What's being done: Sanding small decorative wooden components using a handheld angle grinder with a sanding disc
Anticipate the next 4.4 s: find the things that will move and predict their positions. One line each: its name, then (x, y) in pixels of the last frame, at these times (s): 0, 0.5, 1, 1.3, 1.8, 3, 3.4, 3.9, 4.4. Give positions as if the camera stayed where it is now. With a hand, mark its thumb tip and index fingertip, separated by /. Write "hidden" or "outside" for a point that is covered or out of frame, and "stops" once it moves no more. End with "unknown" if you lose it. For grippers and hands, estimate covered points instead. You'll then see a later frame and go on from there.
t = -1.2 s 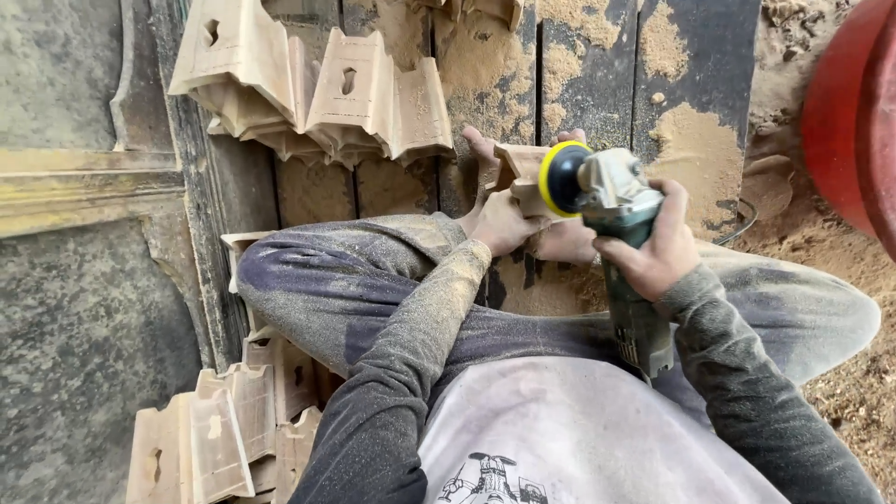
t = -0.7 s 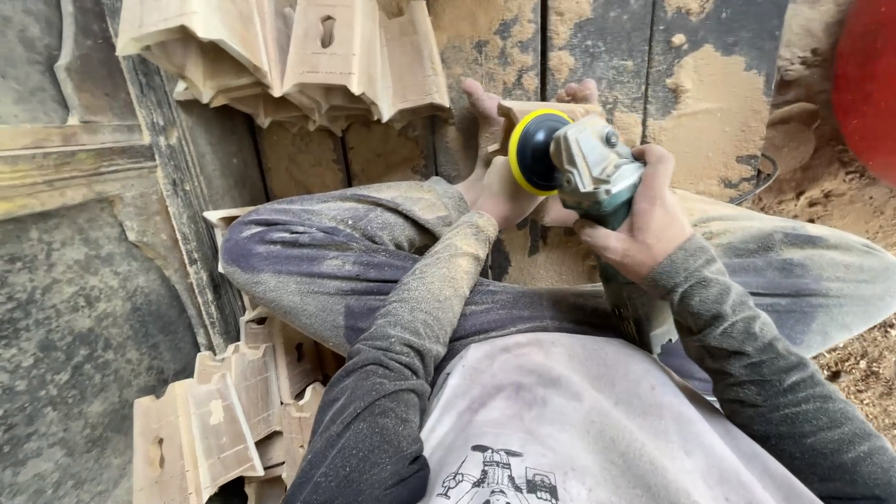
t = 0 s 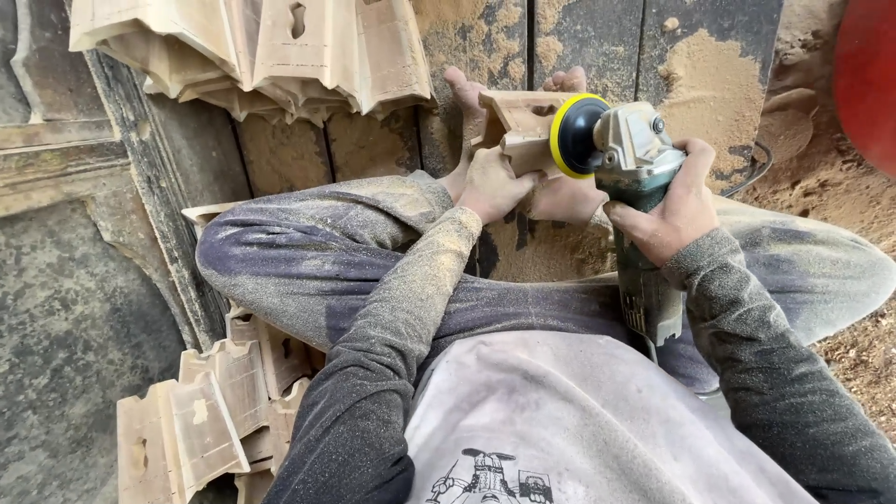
angle grinder with yellow sanding disc: (641, 210) (677, 206) (710, 212) (654, 210) (596, 212) (644, 201) (700, 198) (715, 203) (754, 165)
carved wooden block with keyhole slot: (526, 130) (538, 131) (536, 149) (526, 144) (503, 139) (516, 132) (525, 126) outside outside
left hand: (540, 175)/(532, 158) (546, 173)/(529, 153) (521, 171)/(532, 144) (542, 179)/(516, 150) (533, 180)/(520, 178) (542, 179)/(528, 166) (536, 155)/(518, 134) outside (697, 279)/(671, 230)
right hand: (603, 200)/(682, 149) (652, 180)/(731, 141) (683, 206)/(768, 165) (621, 206)/(697, 152) (564, 218)/(617, 149) (621, 206)/(684, 146) (678, 173)/(755, 141) (704, 186)/(782, 150) (747, 145)/(820, 111)

